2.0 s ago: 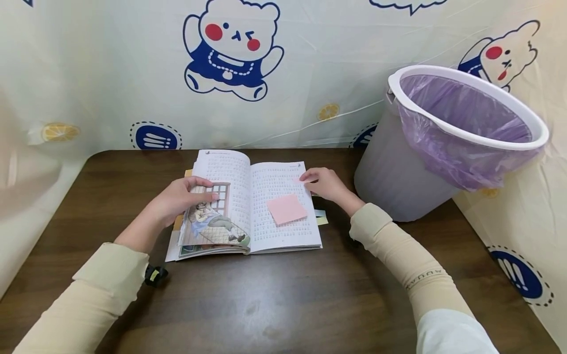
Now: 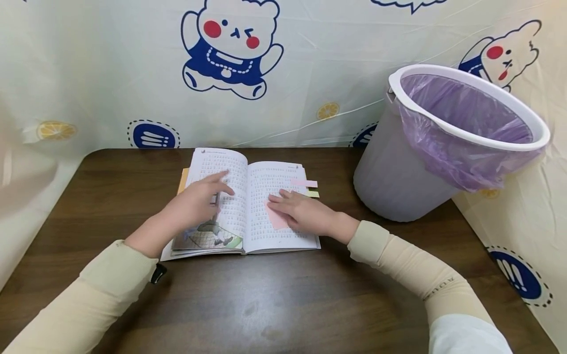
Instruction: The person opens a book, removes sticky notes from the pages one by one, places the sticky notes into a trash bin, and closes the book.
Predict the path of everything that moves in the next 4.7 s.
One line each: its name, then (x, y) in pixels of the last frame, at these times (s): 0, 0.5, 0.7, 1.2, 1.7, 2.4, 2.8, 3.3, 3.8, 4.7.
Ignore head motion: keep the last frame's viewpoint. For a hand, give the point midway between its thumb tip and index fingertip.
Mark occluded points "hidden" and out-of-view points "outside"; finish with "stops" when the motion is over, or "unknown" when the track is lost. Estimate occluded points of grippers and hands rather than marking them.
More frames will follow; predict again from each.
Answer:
pink square sticky note: (278, 215) (278, 215) (278, 215) (278, 215) (280, 208) (280, 203) (280, 201) (283, 196) (294, 182) (301, 169)
left hand: (215, 201) (236, 218) (245, 225) stops
right hand: (268, 211) (262, 217) (265, 221) (269, 223) (270, 221) (283, 213) (288, 208) (293, 201) (302, 191) (310, 181)

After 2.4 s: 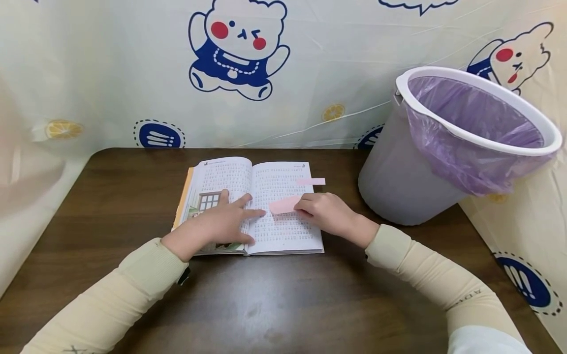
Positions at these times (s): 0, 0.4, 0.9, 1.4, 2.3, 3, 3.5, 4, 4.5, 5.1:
pink square sticky note: (287, 205) (287, 203) (289, 198) (300, 184) (308, 172) (327, 146) (345, 128) (379, 104) (429, 78) (488, 75)
right hand: (287, 214) (292, 209) (297, 203) (306, 193) (315, 182) (338, 159) (359, 143) (393, 119) (443, 98) (496, 94)

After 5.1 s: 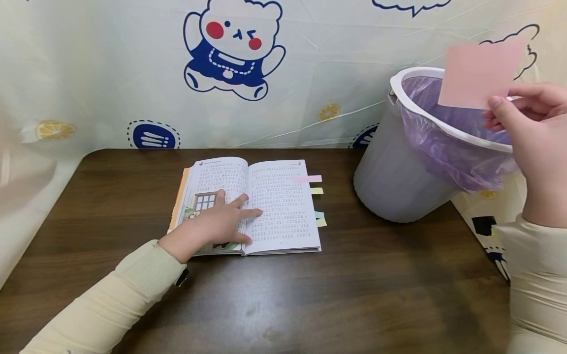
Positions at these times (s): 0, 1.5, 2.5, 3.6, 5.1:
right hand: (486, 94) (464, 107) (377, 117) (302, 175) (315, 181)

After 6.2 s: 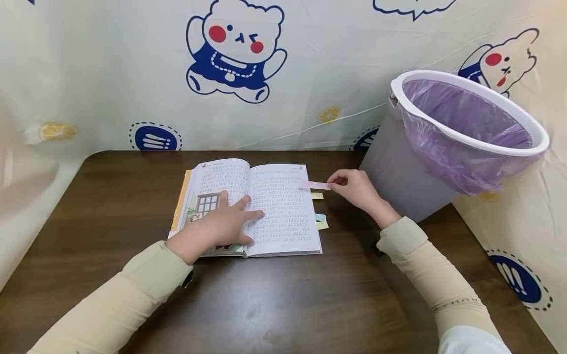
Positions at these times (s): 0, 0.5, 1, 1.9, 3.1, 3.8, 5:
narrow pink sticky tab: (315, 185) (322, 183) (329, 179) (354, 156) (438, 112) (470, 105) hidden
right hand: (321, 185) (327, 182) (340, 178) (372, 158) (461, 113) (491, 105) (485, 108)

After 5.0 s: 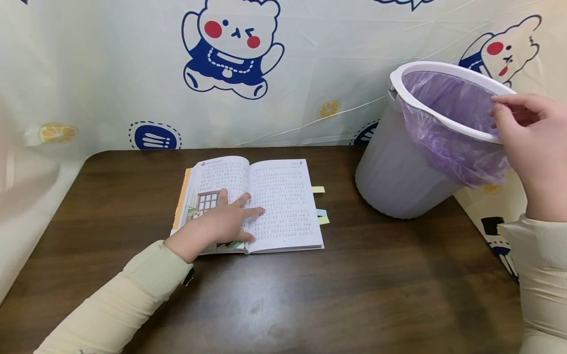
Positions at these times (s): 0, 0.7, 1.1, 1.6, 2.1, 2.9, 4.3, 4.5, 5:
narrow yellow sticky tab: (318, 189) (318, 189) (318, 189) (318, 189) (318, 189) (316, 186) (285, 168) (286, 169) (293, 172)
left hand: (252, 226) (251, 226) (251, 226) (252, 225) (251, 226) (251, 225) (242, 199) (229, 175) (207, 178)
right hand: (487, 98) (447, 105) (390, 113) (326, 148) (309, 181) (306, 188) (282, 166) (281, 167) (286, 172)

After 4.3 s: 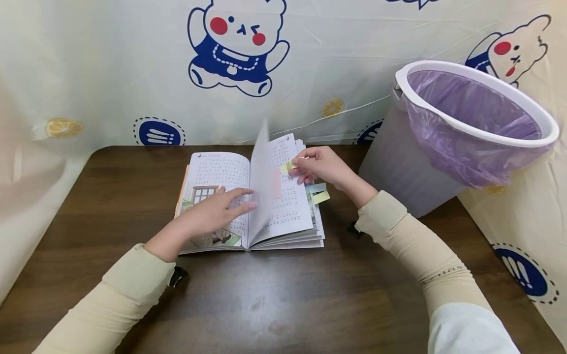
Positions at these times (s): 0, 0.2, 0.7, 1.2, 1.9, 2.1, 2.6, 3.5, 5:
narrow yellow sticky tab: (289, 166) (289, 167) (296, 170) (303, 175) (304, 180) (302, 183) (308, 186) (317, 190) (317, 190)
left hand: (245, 196) (233, 173) (210, 175) (191, 178) (199, 192) (201, 195) (222, 209) (247, 226) (247, 227)
right hand: (285, 164) (285, 165) (290, 171) (295, 174) (297, 184) (294, 187) (284, 193) (259, 202) (266, 200)

